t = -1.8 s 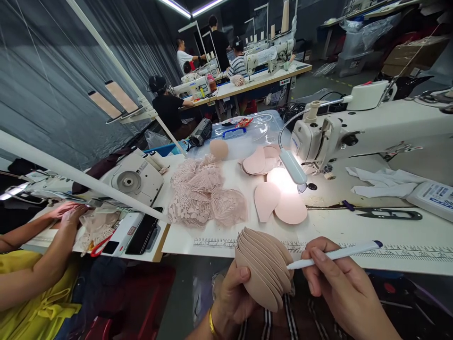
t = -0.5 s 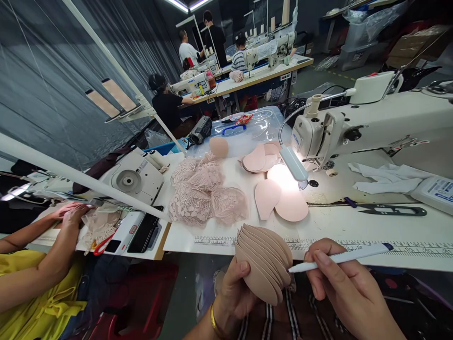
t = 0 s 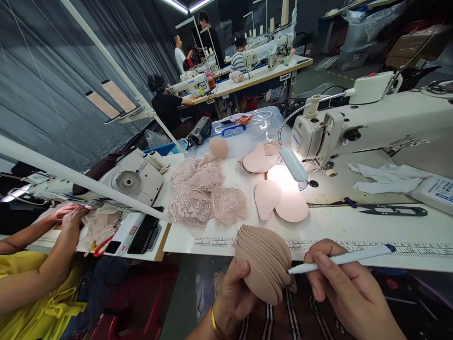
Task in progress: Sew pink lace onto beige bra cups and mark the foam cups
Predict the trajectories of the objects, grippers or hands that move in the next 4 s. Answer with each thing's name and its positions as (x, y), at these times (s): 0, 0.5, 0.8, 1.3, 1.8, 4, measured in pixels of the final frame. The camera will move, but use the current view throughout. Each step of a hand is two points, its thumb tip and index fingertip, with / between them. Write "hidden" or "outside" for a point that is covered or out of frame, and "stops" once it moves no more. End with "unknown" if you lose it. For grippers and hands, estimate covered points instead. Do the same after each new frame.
white marking pen: (342, 259) (334, 253) (333, 255) (329, 261) (325, 266) (327, 193)
thick stack of beige foam cups: (263, 263) (263, 263) (264, 263) (267, 265) (267, 264) (240, 144)
small stack of beige foam cups: (266, 197) (266, 197) (266, 197) (266, 197) (266, 197) (257, 201)
left hand: (247, 263)/(257, 234) (248, 264)/(258, 233) (249, 264)/(259, 234) (251, 265)/(262, 236) (252, 265)/(266, 244) (262, 205)/(256, 207)
right hand: (317, 250)/(312, 280) (312, 246)/(305, 265) (315, 245)/(306, 265) (310, 253)/(305, 276) (307, 256)/(303, 283) (322, 214)/(313, 195)

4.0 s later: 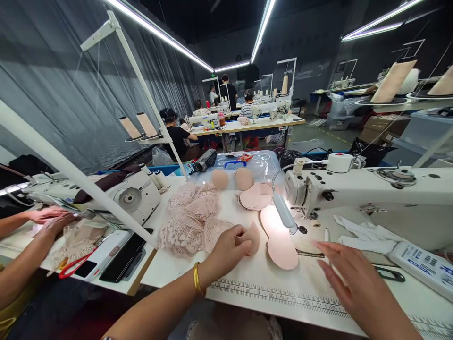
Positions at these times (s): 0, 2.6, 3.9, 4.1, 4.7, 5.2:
small stack of beige foam cups: (251, 239) (209, 254) stops
few loose beige foam cups: (253, 197) (237, 203) (240, 234) (241, 232) (261, 240) (259, 251)
left hand: (256, 245)/(249, 245) (235, 218)/(239, 211) (231, 210)/(232, 211) (227, 204)/(228, 205) (204, 236)/(196, 230) (248, 252)/(250, 240)

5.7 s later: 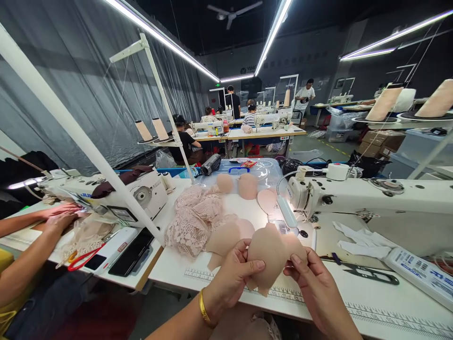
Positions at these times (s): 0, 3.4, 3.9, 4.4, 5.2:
small stack of beige foam cups: (262, 286) (262, 286) (262, 286) (262, 286) (251, 293)
single beige foam cup: (268, 201) (268, 201) (274, 197) (237, 207) hidden
left hand: (265, 263)/(259, 245) (234, 231)/(237, 225) (266, 205)/(271, 208) (233, 205)/(239, 208) (255, 301)/(245, 260)

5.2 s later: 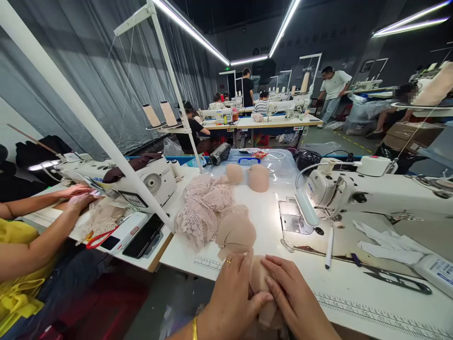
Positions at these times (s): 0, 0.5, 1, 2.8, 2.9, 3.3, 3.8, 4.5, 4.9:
white marking pen: (330, 246) (325, 236) (335, 310) (379, 316) (393, 339) (395, 326) (385, 319) (386, 325) (379, 328)
small stack of beige foam cups: (263, 288) (277, 303) outside outside outside outside (296, 338) (295, 336) (294, 335)
left hand: (265, 295)/(254, 253) (279, 299)/(271, 268) (302, 335)/(316, 323) (293, 314)/(313, 311) (288, 321)/(302, 302) outside/(286, 287) outside/(285, 290) stops
right hand: (270, 280)/(260, 260) (328, 251)/(315, 250) (348, 327)/(336, 309) (356, 338)/(357, 310) (364, 334)/(371, 323) (390, 313)/(367, 316) (379, 301)/(367, 329) (376, 310)/outside (367, 313)/outside

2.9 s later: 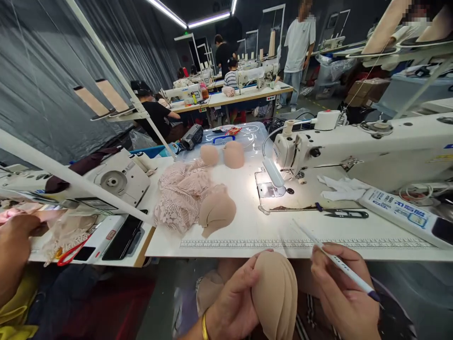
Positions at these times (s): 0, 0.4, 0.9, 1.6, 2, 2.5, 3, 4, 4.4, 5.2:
white marking pen: (335, 260) (337, 250) (330, 247) (330, 251) (326, 255) (315, 252) (323, 250) (326, 250) (325, 247) (322, 239)
small stack of beige foam cups: (275, 294) (271, 283) (271, 281) (270, 279) (269, 278) (269, 277) (269, 276) (269, 275) (273, 279) (249, 252)
left hand: (260, 272)/(273, 254) (261, 288)/(260, 246) (262, 286)/(259, 248) (264, 286)/(260, 249) (263, 285)/(259, 248) (263, 284)/(259, 248) (263, 281)/(258, 246) (265, 282)/(260, 247) (268, 295)/(258, 238) (241, 256)/(243, 221)
right hand: (318, 263)/(323, 253) (335, 242)/(320, 249) (327, 235)/(319, 259) (325, 243)/(320, 270) (319, 247)/(317, 276) (314, 239)/(313, 271) (320, 238)/(317, 269) (321, 243)/(312, 261) (311, 247)/(299, 246) (306, 235)/(300, 237)

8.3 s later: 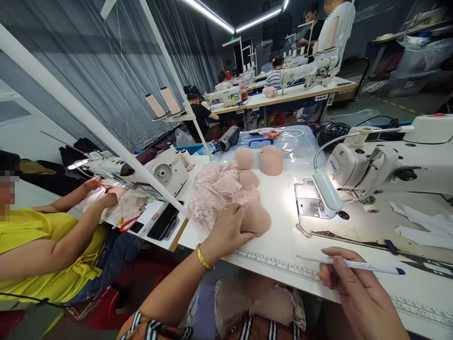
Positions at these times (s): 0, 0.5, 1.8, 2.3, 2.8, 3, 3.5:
white marking pen: (351, 264) (296, 246) (332, 267) (336, 315) (365, 321) (364, 319) (367, 307)
small stack of beige foam cups: (255, 218) (266, 228) (287, 268) outside outside outside outside
left hand: (253, 235)/(250, 206) (268, 247)/(264, 211) (273, 260)/(274, 232) (298, 320)/(313, 295) (296, 312)/(307, 288) (296, 308)/(307, 296) (293, 311)/(303, 279)
right hand: (335, 258)/(324, 255) (284, 240)/(282, 227) (304, 269)/(304, 242) (334, 303)/(303, 278) (351, 301)/(328, 281) (346, 294)/(326, 280) (354, 288)/(331, 272)

